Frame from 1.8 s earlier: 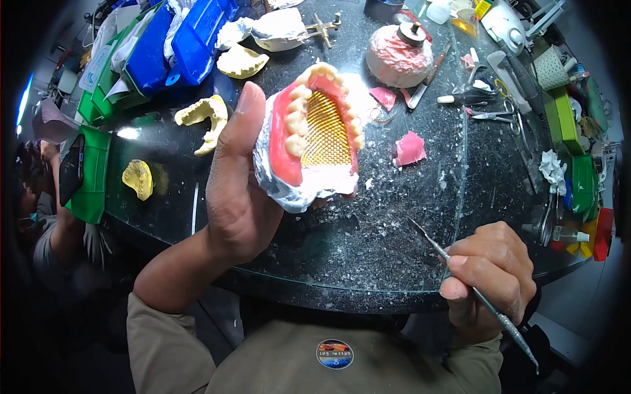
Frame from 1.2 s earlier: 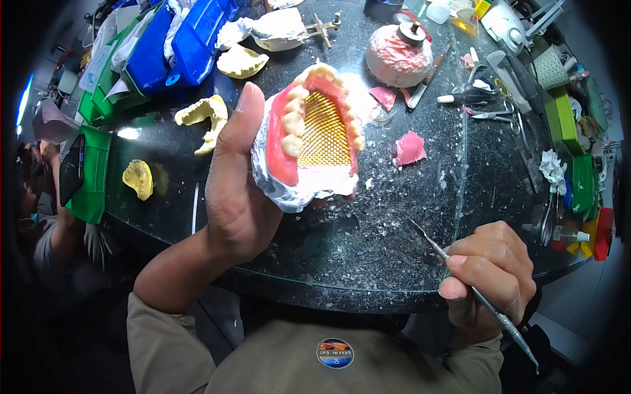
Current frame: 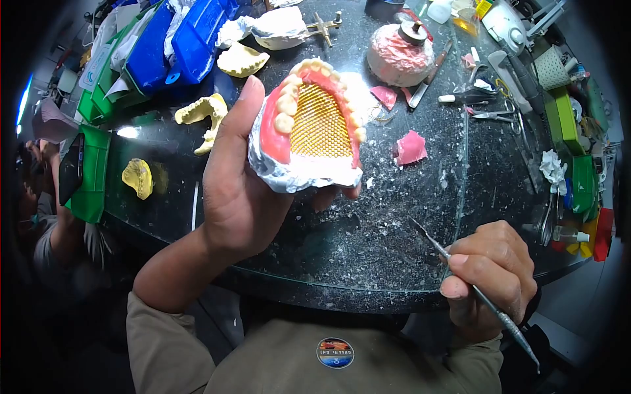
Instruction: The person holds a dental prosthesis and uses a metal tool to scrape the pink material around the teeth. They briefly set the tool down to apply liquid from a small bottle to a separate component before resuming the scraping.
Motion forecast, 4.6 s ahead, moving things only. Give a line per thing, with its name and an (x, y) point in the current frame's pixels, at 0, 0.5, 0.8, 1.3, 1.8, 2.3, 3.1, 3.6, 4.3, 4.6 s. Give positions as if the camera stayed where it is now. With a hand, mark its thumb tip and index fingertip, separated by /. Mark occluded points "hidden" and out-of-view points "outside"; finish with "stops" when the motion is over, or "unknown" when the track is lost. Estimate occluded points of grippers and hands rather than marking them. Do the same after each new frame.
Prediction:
pink denture with gold mesh on plaster cast: (311, 125) (310, 125) (311, 128) (311, 132) (310, 134) (311, 138) (309, 142) stops
left hand: (240, 78)/(344, 103) (243, 80)/(343, 101) (244, 82)/(340, 98) (246, 84)/(339, 95) (251, 86)/(337, 96) (250, 87)/(337, 92) (256, 85)/(345, 92) (258, 87)/(345, 95) (266, 89)/(352, 100) (268, 90)/(350, 100)

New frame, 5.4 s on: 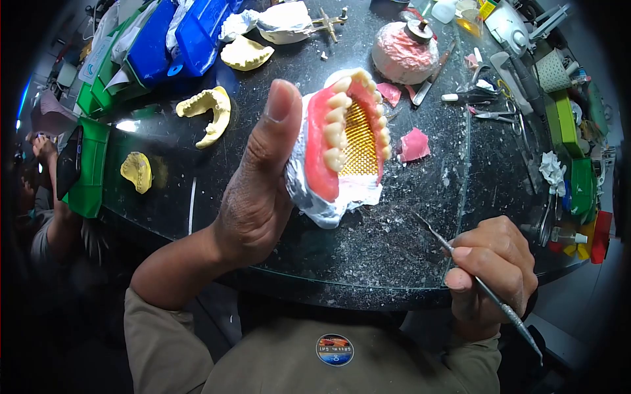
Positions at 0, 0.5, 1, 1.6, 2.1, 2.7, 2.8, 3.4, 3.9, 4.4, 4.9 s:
pink denture with gold mesh on plaster cast: (341, 146) (346, 148) (328, 141) (320, 145) (317, 143) (318, 144) (318, 145) (326, 142) (359, 173) (409, 226) (410, 234)
double-ended metal wax carver: (480, 282) (481, 282) (480, 282) (480, 281) (480, 281) (478, 280) (478, 280) (487, 282) (536, 276) (529, 271) (529, 271)
left hand: (248, 68)/(365, 95) (247, 76)/(364, 94) (293, 88)/(368, 105) (286, 81)/(381, 133) (285, 87)/(383, 138) (284, 84)/(383, 136) (285, 83)/(384, 134) (281, 77)/(380, 119) (343, 138)/(369, 107) (431, 272)/(401, 131) (394, 304)/(405, 140)

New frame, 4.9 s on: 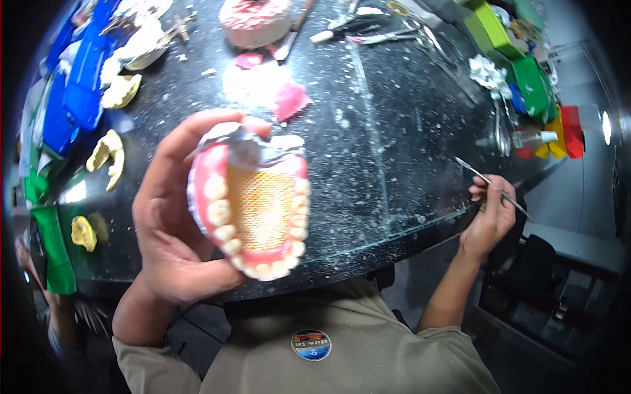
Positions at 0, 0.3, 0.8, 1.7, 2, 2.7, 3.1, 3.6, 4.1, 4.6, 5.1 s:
pink denture with gold mesh on plaster cast: (253, 201) (251, 198) (239, 188) (239, 189) (239, 189) (239, 188) (247, 191) (249, 196) (256, 198) (248, 196) (246, 195)
double-ended metal wax carver: (495, 187) (490, 182) (394, 174) (382, 170) (382, 169) (404, 160) (503, 194) (497, 198) (486, 189) (404, 193) (398, 190)
left hand: (271, 285)/(222, 104) (264, 263)/(217, 103) (247, 253)/(212, 98) (252, 257)/(211, 98) (252, 257)/(210, 96) (249, 251)/(212, 94) (266, 254)/(217, 102) (278, 255)/(213, 105) (265, 259)/(215, 105) (255, 257)/(216, 104) (257, 259)/(214, 102)
right hand: (497, 181)/(489, 176) (510, 184)/(494, 174) (371, 197)/(385, 147) (346, 181)/(369, 138) (354, 178)/(371, 141) (435, 170)/(411, 129) (505, 186)/(498, 178) (494, 189)/(487, 182) (508, 194)/(487, 177) (390, 211)/(383, 164) (376, 207)/(373, 162)

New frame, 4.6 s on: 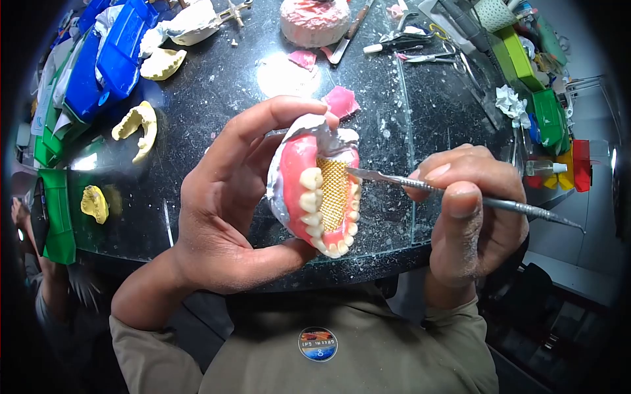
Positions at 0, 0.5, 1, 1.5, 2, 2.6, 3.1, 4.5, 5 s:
double-ended metal wax carver: (467, 196) (463, 193) (464, 194) (518, 181) (509, 220) (508, 209) (471, 194) (469, 188) (502, 226)
left hand: (312, 246)/(297, 92) (315, 248)/(296, 90) (311, 244)/(296, 89) (305, 239)/(291, 87) (334, 237)/(290, 84) (320, 244)/(292, 89) (309, 242)/(290, 83) (310, 240)/(290, 77) (340, 240)/(301, 90)
right hand: (465, 206)/(447, 173) (455, 202)/(439, 169) (455, 207)/(441, 173) (526, 186)/(520, 173) (507, 211)/(503, 206) (513, 204)/(505, 197) (470, 206)/(452, 165) (485, 197)/(457, 162) (498, 217)/(500, 211)

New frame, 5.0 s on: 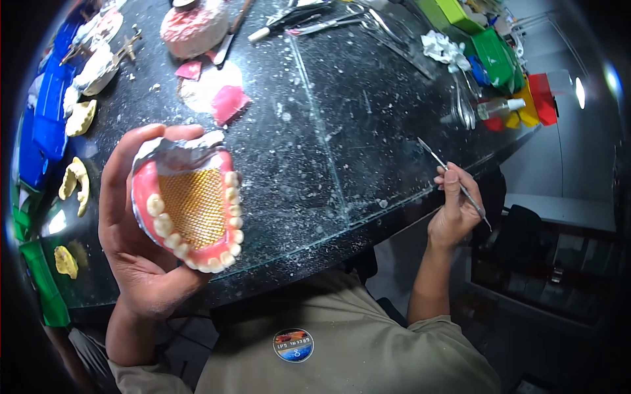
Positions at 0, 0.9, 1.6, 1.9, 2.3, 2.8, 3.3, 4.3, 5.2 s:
pink denture with gold mesh on plaster cast: (188, 200) (187, 202) (181, 197) (179, 195) (180, 196) (178, 195) (176, 191) (184, 195) (188, 185)
double-ended metal wax carver: (457, 180) (456, 172) (301, 192) (297, 191) (297, 191) (304, 183) (454, 136) (461, 174) (457, 179)
left hand: (222, 248)/(148, 115) (227, 258)/(142, 116) (200, 255)/(137, 114) (198, 256)/(139, 111) (195, 252)/(136, 113) (193, 254)/(135, 112) (193, 247)/(135, 110) (197, 253)/(141, 113) (220, 235)/(146, 112)
right hand: (450, 172)/(451, 164) (458, 165)/(451, 158) (280, 219)/(290, 155) (272, 215)/(285, 154) (271, 209)/(284, 153) (309, 198)/(301, 137) (464, 139)/(455, 122) (462, 168)/(457, 157) (451, 171)/(451, 164)

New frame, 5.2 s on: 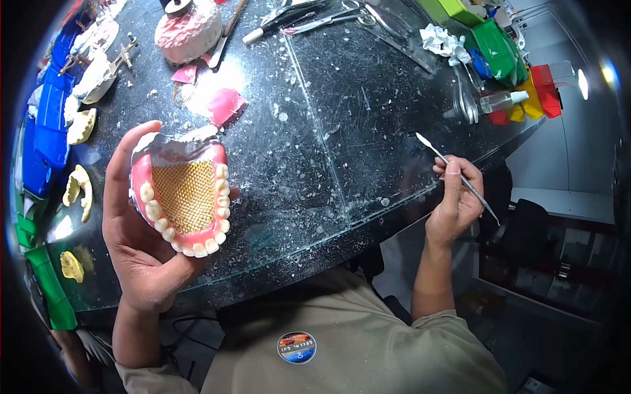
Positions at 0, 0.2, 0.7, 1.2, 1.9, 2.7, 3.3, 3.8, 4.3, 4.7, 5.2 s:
pink denture with gold mesh on plaster cast: (182, 190) (185, 189) (190, 191) (188, 194) (178, 191) (170, 188) stops
double-ended metal wax carver: (460, 175) (460, 174) (458, 173) (448, 178) (394, 202) (250, 214) (250, 210) (249, 211) (249, 213) (249, 215) (455, 121)
left hand: (215, 239)/(141, 120) (211, 237)/(145, 123) (210, 262)/(151, 125) (207, 266)/(146, 126) (203, 267)/(149, 125) (201, 270)/(144, 123) (201, 269)/(140, 123) (200, 269)/(142, 122) (200, 269)/(139, 122) (197, 265)/(140, 122) (188, 258)/(132, 123)

